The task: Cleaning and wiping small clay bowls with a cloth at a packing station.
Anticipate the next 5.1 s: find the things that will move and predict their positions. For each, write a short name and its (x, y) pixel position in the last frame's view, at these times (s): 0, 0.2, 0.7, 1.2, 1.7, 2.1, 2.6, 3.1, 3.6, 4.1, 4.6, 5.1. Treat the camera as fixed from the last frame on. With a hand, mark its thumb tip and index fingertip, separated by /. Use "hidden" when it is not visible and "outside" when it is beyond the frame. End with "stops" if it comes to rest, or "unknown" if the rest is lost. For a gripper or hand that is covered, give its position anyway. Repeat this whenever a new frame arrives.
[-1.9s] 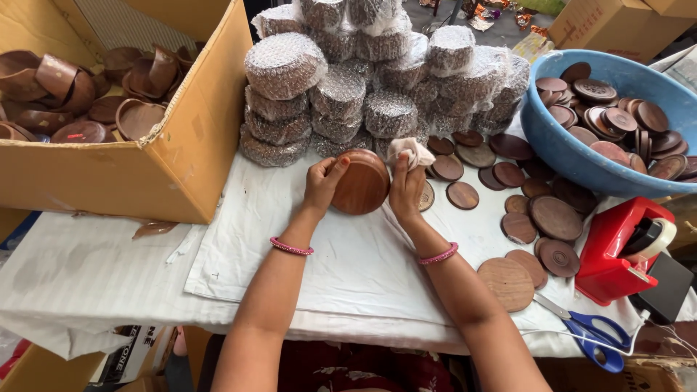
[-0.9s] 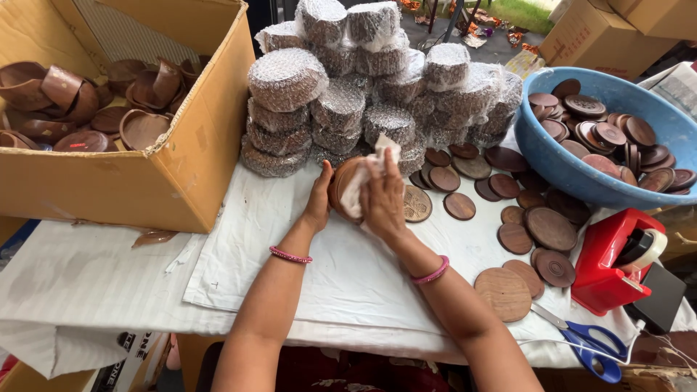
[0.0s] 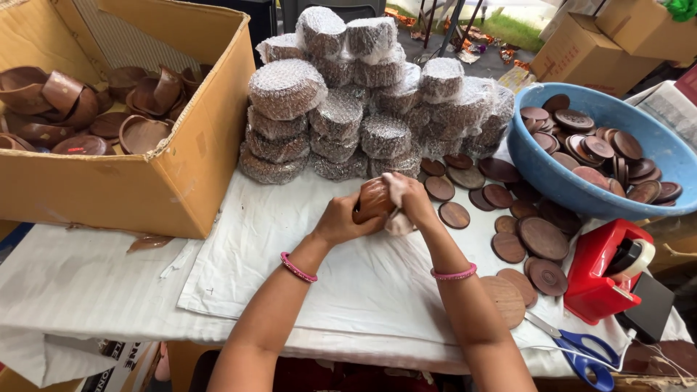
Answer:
small brown bowl: (376, 201) (367, 207) (375, 203) (381, 210) (377, 206) (384, 198) (377, 203) (376, 205) (373, 202) (352, 192) (360, 194) (360, 189)
white wiping cloth: (397, 204) (365, 208) (394, 200) (396, 203) (370, 212) (406, 195) (374, 200) (375, 197) (371, 190) (382, 197) (348, 212) (344, 218)
left hand: (382, 221)/(372, 197) (375, 224)/(372, 213) (375, 223)/(358, 218) (385, 222)/(372, 220) (383, 224)/(377, 211) (382, 218)/(370, 216) (383, 220)/(375, 212) (382, 221)/(369, 215) (380, 219)/(374, 207) (354, 191)/(347, 198) (333, 178)/(351, 184) (325, 175)/(355, 182)
right hand: (398, 175)/(390, 174) (354, 192)/(364, 189) (383, 177)/(380, 171) (381, 185)/(384, 190) (354, 199)/(368, 191) (390, 177)/(383, 174) (366, 188)/(371, 183) (380, 181)/(376, 177) (378, 174)/(381, 169) (394, 169)/(396, 159) (345, 203)/(343, 177) (344, 208)/(341, 192)

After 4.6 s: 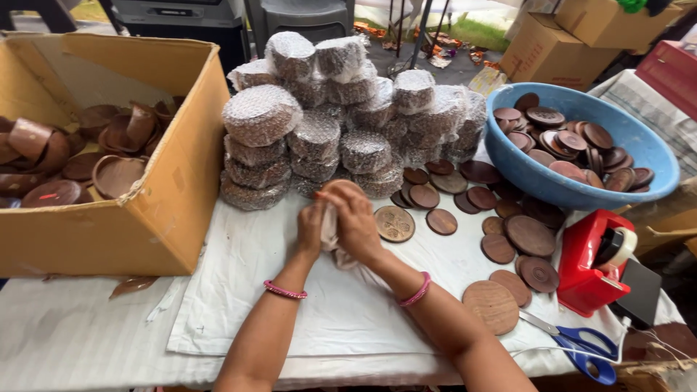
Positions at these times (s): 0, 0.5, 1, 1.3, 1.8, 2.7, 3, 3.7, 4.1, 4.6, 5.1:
small brown bowl: (342, 209) (342, 204) (345, 215) (342, 210) (343, 211) (352, 205) (331, 220) (348, 213) (341, 216) stops
white wiping cloth: (331, 229) (328, 235) (359, 202) (323, 216) (322, 222) (359, 203) (319, 236) (347, 207) (344, 213) (352, 203) (355, 197)
left hand: (314, 196)/(332, 201) (305, 195)/(337, 198) (317, 198)/(349, 193) (292, 197)/(331, 187) (300, 191)/(338, 190) (343, 214)/(359, 208) (318, 196)/(328, 199) (339, 212)/(351, 204) (320, 199)/(340, 202) (329, 199)/(341, 198) (318, 196)/(331, 190)
right hand: (328, 220)/(322, 195) (327, 225)/(322, 210) (362, 192)/(376, 164) (323, 219)/(321, 190) (319, 233)/(320, 199) (363, 200)/(362, 186) (318, 252)/(312, 236) (352, 213)/(347, 190) (348, 217)/(344, 197) (355, 204)/(357, 179) (359, 199)/(365, 170)

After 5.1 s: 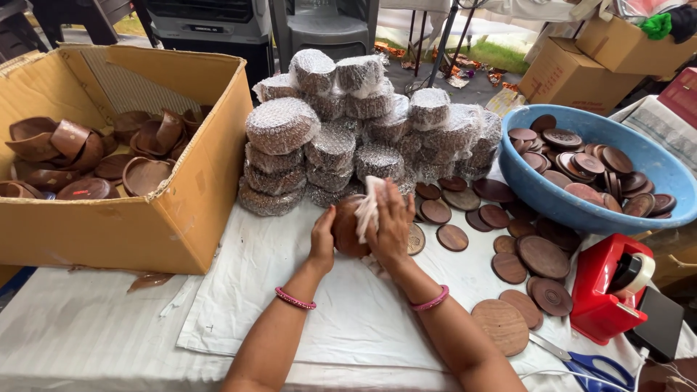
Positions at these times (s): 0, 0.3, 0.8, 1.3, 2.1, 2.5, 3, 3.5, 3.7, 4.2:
small brown bowl: (354, 225) (358, 217) (358, 222) (335, 215) (355, 227) (353, 223) (344, 215) (369, 235) (367, 237) (359, 230)
white wiping cloth: (369, 210) (342, 225) (370, 209) (339, 207) (369, 201) (345, 214) (343, 221) (378, 205) (361, 223) (382, 207)
left hand: (332, 208)/(345, 203) (326, 204)/(352, 201) (354, 215)/(354, 202) (303, 200)/(327, 191) (334, 207)/(345, 203) (325, 206)/(351, 205) (309, 205)/(335, 198) (378, 235)/(362, 217) (380, 244)/(362, 221) (369, 229)/(356, 212)
right hand: (373, 213)/(380, 185) (345, 235)/(343, 202) (371, 213)/(379, 189) (354, 220)/(357, 195) (367, 213)/(370, 199) (338, 231)/(342, 209) (332, 246)/(333, 226) (374, 201)/(374, 199) (354, 227)/(356, 215) (381, 203)/(381, 199)

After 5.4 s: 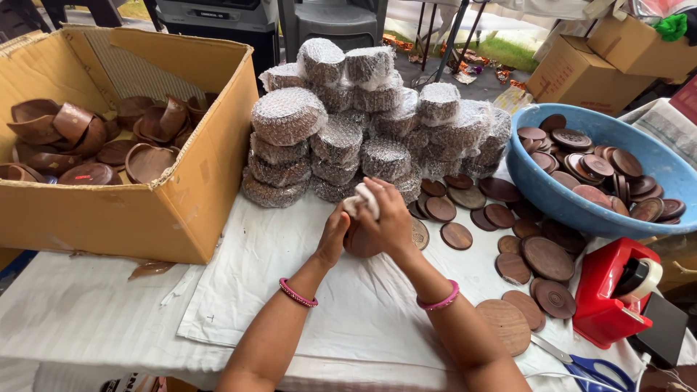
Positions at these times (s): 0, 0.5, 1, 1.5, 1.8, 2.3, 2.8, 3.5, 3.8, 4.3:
small brown bowl: (365, 230) (363, 212) (351, 225) (349, 225) (349, 220) (349, 218) (357, 217) (363, 226) (365, 220) (362, 215)
white wiping cloth: (363, 200) (391, 195) (362, 217) (357, 212) (361, 210) (363, 216) (348, 223) (366, 213) (374, 211) (376, 198)
left hand: (340, 212)/(361, 200) (352, 204)/(334, 193) (355, 212)/(348, 184) (342, 205)/(343, 190) (351, 215)/(348, 192) (340, 211)/(339, 188) (336, 203)/(339, 188) (351, 206)/(357, 196) (360, 224)/(353, 197) (373, 226)/(359, 190)
right hand: (362, 205)/(367, 180) (393, 190)/(389, 193) (359, 229)/(361, 213) (351, 239)/(344, 224) (360, 225)/(367, 208) (367, 212)/(371, 201) (351, 241)/(343, 234) (364, 230)/(360, 210) (366, 226)/(364, 211) (372, 224)/(369, 201)

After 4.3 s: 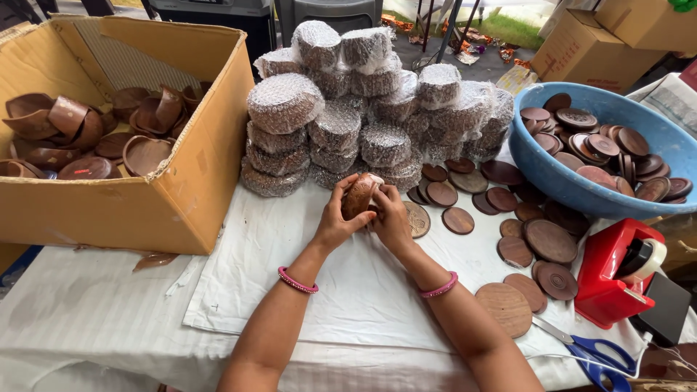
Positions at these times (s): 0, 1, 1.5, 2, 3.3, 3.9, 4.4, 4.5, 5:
small brown bowl: (360, 200) (360, 211) (368, 212) (370, 200) (366, 206) (359, 215) (368, 210) (366, 210) (360, 208)
white wiping cloth: (375, 183) (366, 205) (368, 200) (374, 192) (357, 199) (358, 208) (368, 195) (364, 193) (357, 205)
left hand: (372, 212)/(356, 175) (358, 198)/(352, 182) (357, 197)/(355, 187) (376, 218)/(354, 185) (368, 209)/(352, 181) (343, 192)/(347, 182) (357, 200)/(353, 187) (358, 200)/(357, 187) (341, 187)/(356, 185)
right hand: (371, 210)/(368, 187) (366, 219)/(359, 201) (362, 213)/(358, 206) (373, 204)/(375, 184) (359, 222)/(358, 203) (357, 230)/(347, 217) (367, 214)/(360, 200) (360, 218)/(356, 202) (363, 226)/(350, 206)

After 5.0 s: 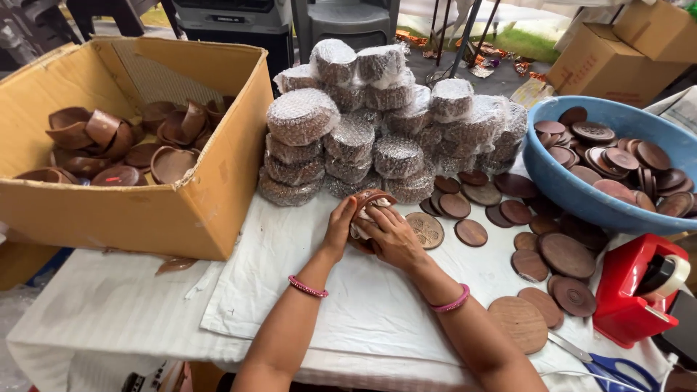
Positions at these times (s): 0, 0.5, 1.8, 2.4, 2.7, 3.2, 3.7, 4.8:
white wiping cloth: (366, 216) (382, 204) (387, 206) (391, 217) (388, 199) (414, 199) (399, 210) (408, 195)
left hand: (351, 198)/(365, 196) (367, 213)/(366, 196) (371, 216)/(363, 194) (380, 224)/(356, 184) (376, 222)/(357, 184) (379, 233)/(373, 191) stops
right hand: (371, 237)/(359, 217) (371, 237)/(362, 221) (370, 231)/(371, 211) (397, 216)/(389, 209) (388, 209)/(387, 200) (395, 213)/(400, 197) (394, 215)/(403, 201) (389, 214)/(390, 195)

